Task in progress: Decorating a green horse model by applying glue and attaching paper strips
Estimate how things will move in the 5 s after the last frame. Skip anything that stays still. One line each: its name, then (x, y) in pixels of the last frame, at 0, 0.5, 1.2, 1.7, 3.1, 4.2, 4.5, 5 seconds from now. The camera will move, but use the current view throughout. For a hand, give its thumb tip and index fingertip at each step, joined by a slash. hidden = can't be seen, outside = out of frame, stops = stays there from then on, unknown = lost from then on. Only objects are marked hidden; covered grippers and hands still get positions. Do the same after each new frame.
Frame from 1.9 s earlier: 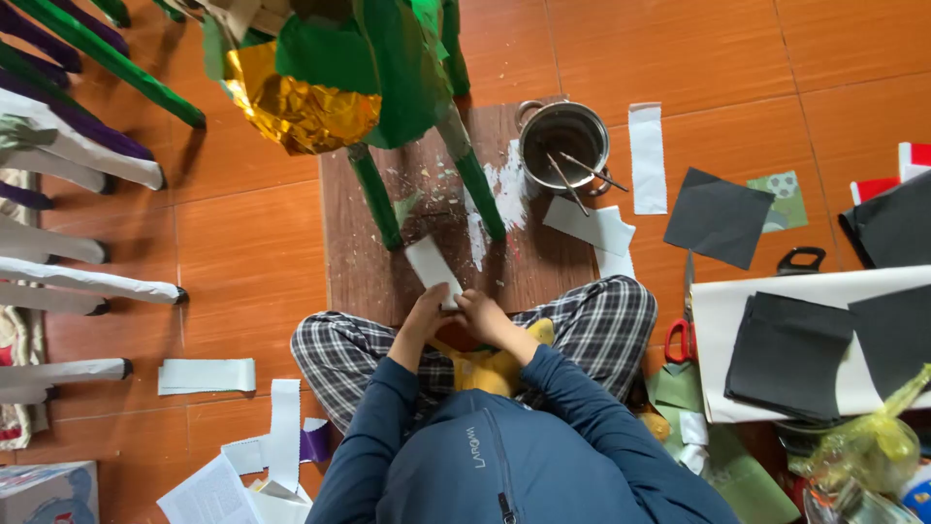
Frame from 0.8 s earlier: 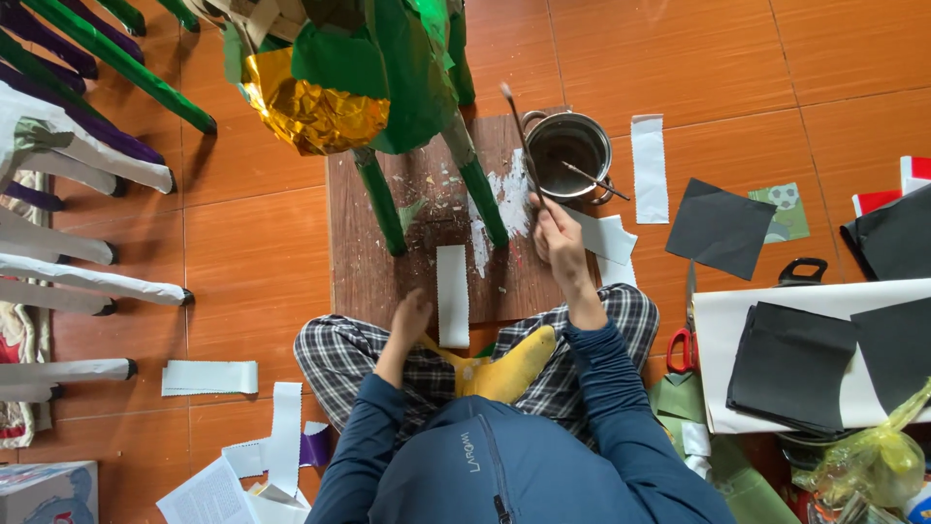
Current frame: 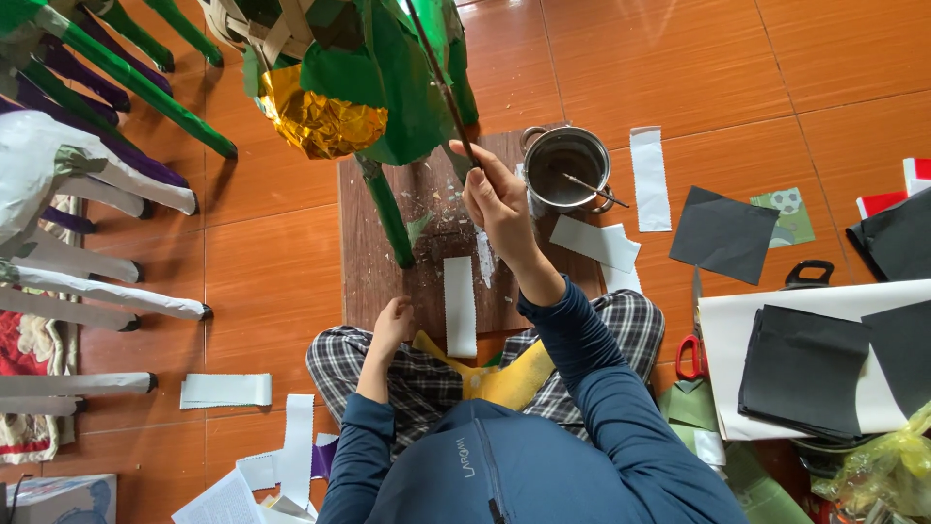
green paper strip with white back: (460, 306) (460, 306) (460, 306) (460, 306) (460, 306) (473, 297) (477, 293) (452, 230)
thin wooden glue brush: (442, 84) (517, 41) hidden hidden (505, 301) (511, 328) (532, 325) (520, 311)
left hand: (414, 307)/(413, 296) (373, 269)/(380, 263) outside outside (485, 327)/(457, 318) (476, 321)/(478, 322) (475, 305)/(479, 306) (454, 230)/(451, 230)
right hand: (480, 167)/(457, 142) (503, 100)/(488, 76) outside outside (519, 324)/(516, 303) (536, 343)/(523, 332) (550, 331)/(540, 309) (544, 321)/(527, 298)

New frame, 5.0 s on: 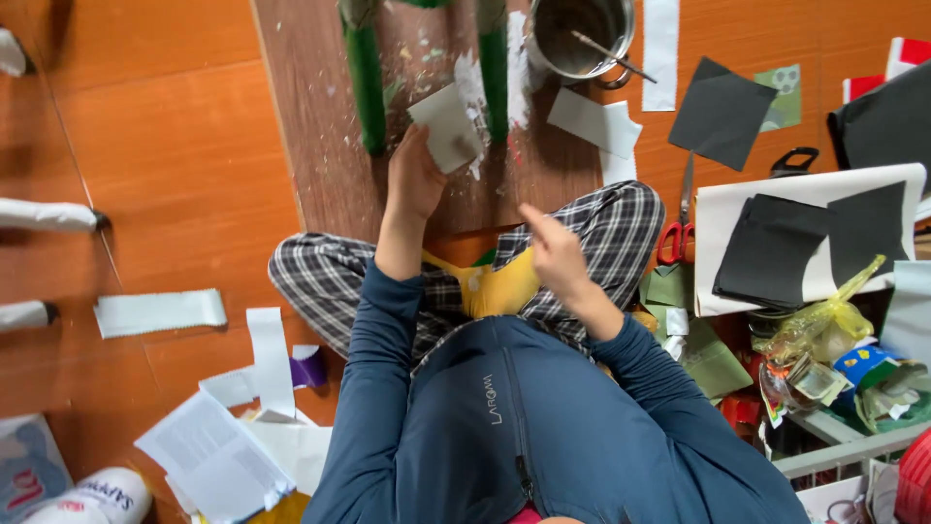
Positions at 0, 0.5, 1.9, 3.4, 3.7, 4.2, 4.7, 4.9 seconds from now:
green paper strip with white back: (447, 128) (445, 129) (437, 190) (439, 162) (442, 159) (442, 164) (465, 202) (496, 167)
thin wooden glue brush: (496, 214) (482, 199) (431, 164) (492, 225) (528, 186) (614, 93) stops
left hand: (426, 117)/(413, 112) (418, 128)/(408, 126) (437, 212)/(444, 214) (422, 165)/(416, 168) (419, 154)/(423, 156) (410, 161)/(425, 157) (463, 195)/(452, 156) (433, 192)/(419, 172)
right hand: (534, 232)/(516, 206) (522, 243)/(505, 219) (471, 194)/(450, 169) (527, 264)/(509, 239) (567, 226)/(558, 196) (505, 159)/(495, 117) (503, 181)/(497, 189) (607, 115)/(601, 119)

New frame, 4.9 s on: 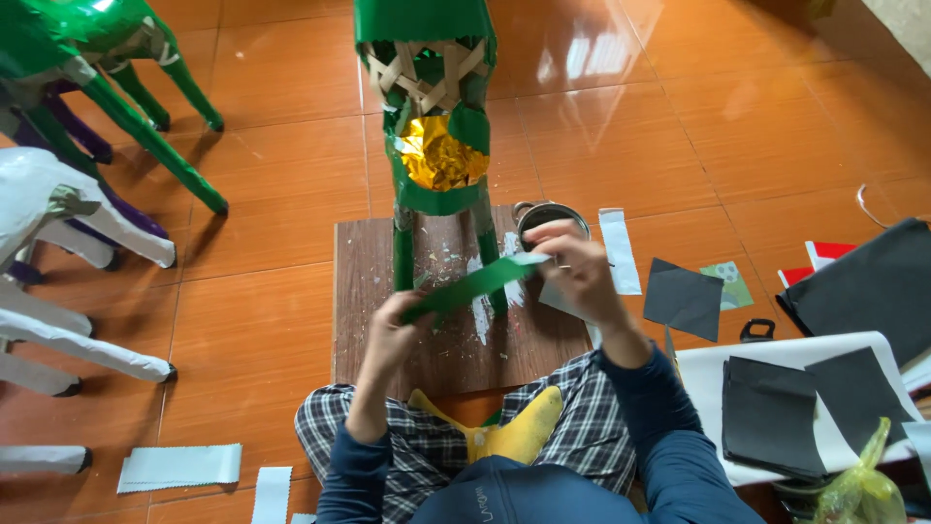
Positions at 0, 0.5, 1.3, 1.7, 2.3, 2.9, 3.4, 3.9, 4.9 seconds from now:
green paper strip with white back: (473, 287) (432, 76) (408, 51) (413, 64) (419, 71) (419, 82) (412, 84) (412, 84) hidden
left hand: (442, 322)/(434, 308) (263, 69)/(290, 105) (308, 15)/(341, 16) (312, 16)/(352, 37) (323, 24)/(345, 62) (363, 42)/(338, 14) (368, 85)/(354, 32) (368, 157)/(362, 113) (449, 415)/(458, 417)
right hand: (535, 259)/(532, 261) (577, 38)/(585, 96) (486, 14)/outside (489, 29)/outside (501, 36)/(475, 34) (463, 69)/(476, 34) (456, 112)/(463, 67) (497, 145)/(482, 132) (522, 473)/(528, 461)

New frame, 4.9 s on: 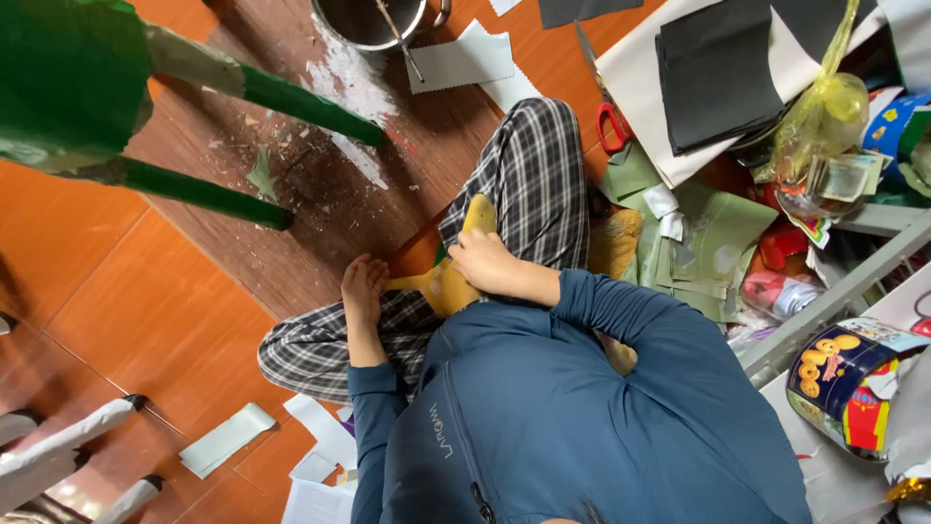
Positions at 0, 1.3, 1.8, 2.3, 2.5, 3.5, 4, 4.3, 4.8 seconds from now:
stack of white-backed green paper strips: (227, 440) (227, 440) (227, 440) (250, 477) (252, 477) (251, 260) (280, 304) (288, 304) (301, 285)
left hand: (359, 260)/(369, 253) (299, 440)/(288, 445) (272, 433)/(281, 442) (283, 434)/(285, 441) (292, 432)/(290, 434) (346, 244)/(350, 242) (292, 248)/(281, 248) (311, 257)/(308, 248) (319, 249)/(314, 240)
right hand: (454, 268)/(454, 253) (444, 256)/(437, 245) (458, 266)/(455, 258) (451, 274)/(450, 269) (459, 270)/(456, 259) (310, 243)/(288, 236) (350, 233)/(319, 236) (361, 234)/(302, 227) (364, 236)/(334, 231)

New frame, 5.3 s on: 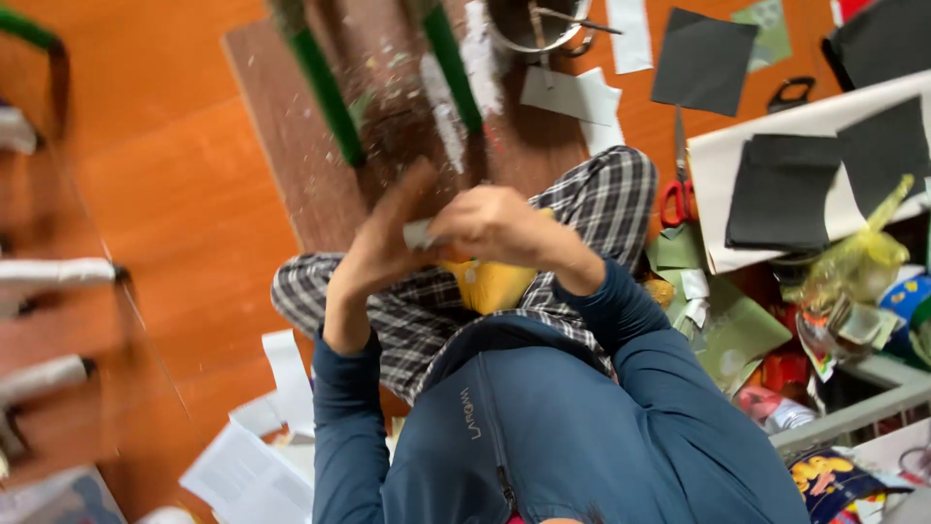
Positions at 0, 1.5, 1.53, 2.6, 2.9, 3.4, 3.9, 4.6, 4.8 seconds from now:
red-handled scissors: hidden (666, 165) (663, 166) (556, 238) (555, 244) (554, 180) (500, 244) (514, 240) (516, 236)
stack of white-backed green paper strips: (420, 233) (422, 191) (413, 185) (458, 184) (483, 205) (491, 200) (440, 203) (417, 220) (422, 220)
left hand: (445, 253)/(426, 173) (408, 182)/(397, 170) (409, 180)/(398, 167) (466, 187)/(445, 131) (483, 221)/(480, 172) (489, 214)/(486, 178) (405, 144)/(457, 180) (416, 188)/(428, 188) (435, 190)/(433, 178)
right hand: (452, 235)/(433, 230) (644, 173)/(658, 164) (640, 183)/(656, 167) (592, 270)/(538, 254) (606, 250)/(534, 262) (530, 223)/(537, 182) (477, 260)/(473, 220) (545, 270)/(503, 254) (545, 264)/(504, 250)

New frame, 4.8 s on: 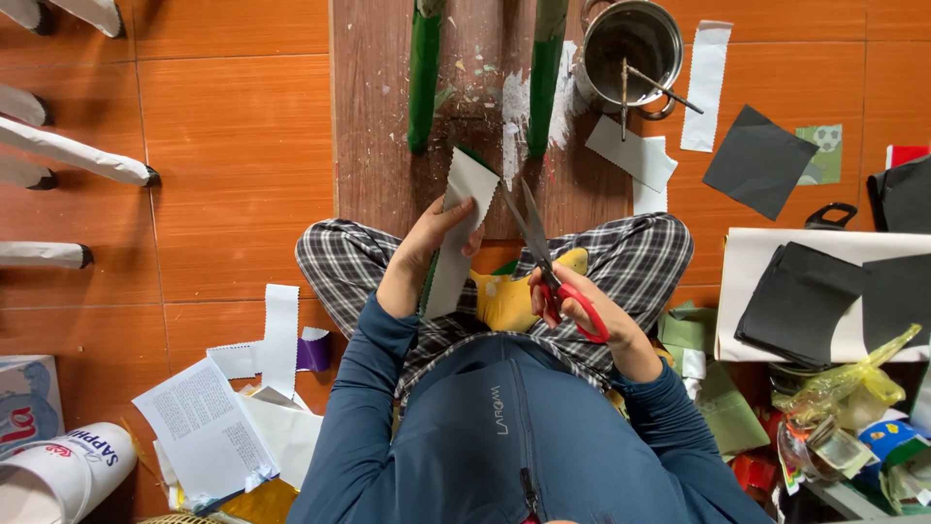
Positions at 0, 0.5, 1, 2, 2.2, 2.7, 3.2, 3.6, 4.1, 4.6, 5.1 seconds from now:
thin wooden glue brush: (624, 98) (624, 98) (624, 98) (624, 98) (624, 98) (624, 98) (624, 98) (638, 79) (619, 100) (593, 228) (482, 153)
red-handled scissors: (548, 271) (552, 271) (609, 252) (689, 304) stops
stack of white-backed green paper strips: (460, 230) (461, 230) (477, 250) (613, 197) (745, 169) (707, 168) (717, 174) stops
green paper strip with white back: hidden hidden hidden (564, 156) hidden hidden hidden (492, 212) (476, 191) (475, 181) (474, 182)
left hand: (481, 206)/(479, 193) (478, 205)/(479, 197) (495, 232)/(497, 223) (545, 200)/(550, 162) (516, 226)/(527, 210) (510, 238)/(520, 229) (539, 243)/(561, 221) (491, 226)/(475, 209) (477, 200)/(461, 195) (472, 204)/(463, 191) (477, 203)/(463, 206)
right hand: (569, 305)/(529, 280) (572, 301)/(532, 281) (595, 259)/(585, 256) (641, 230)/(650, 219) (727, 194)/(723, 197) (700, 201)/(690, 206) (574, 245)/(571, 243) (621, 106)/(636, 72) (611, 154)/(622, 131) (602, 216)/(596, 205) (510, 191)/(501, 167)

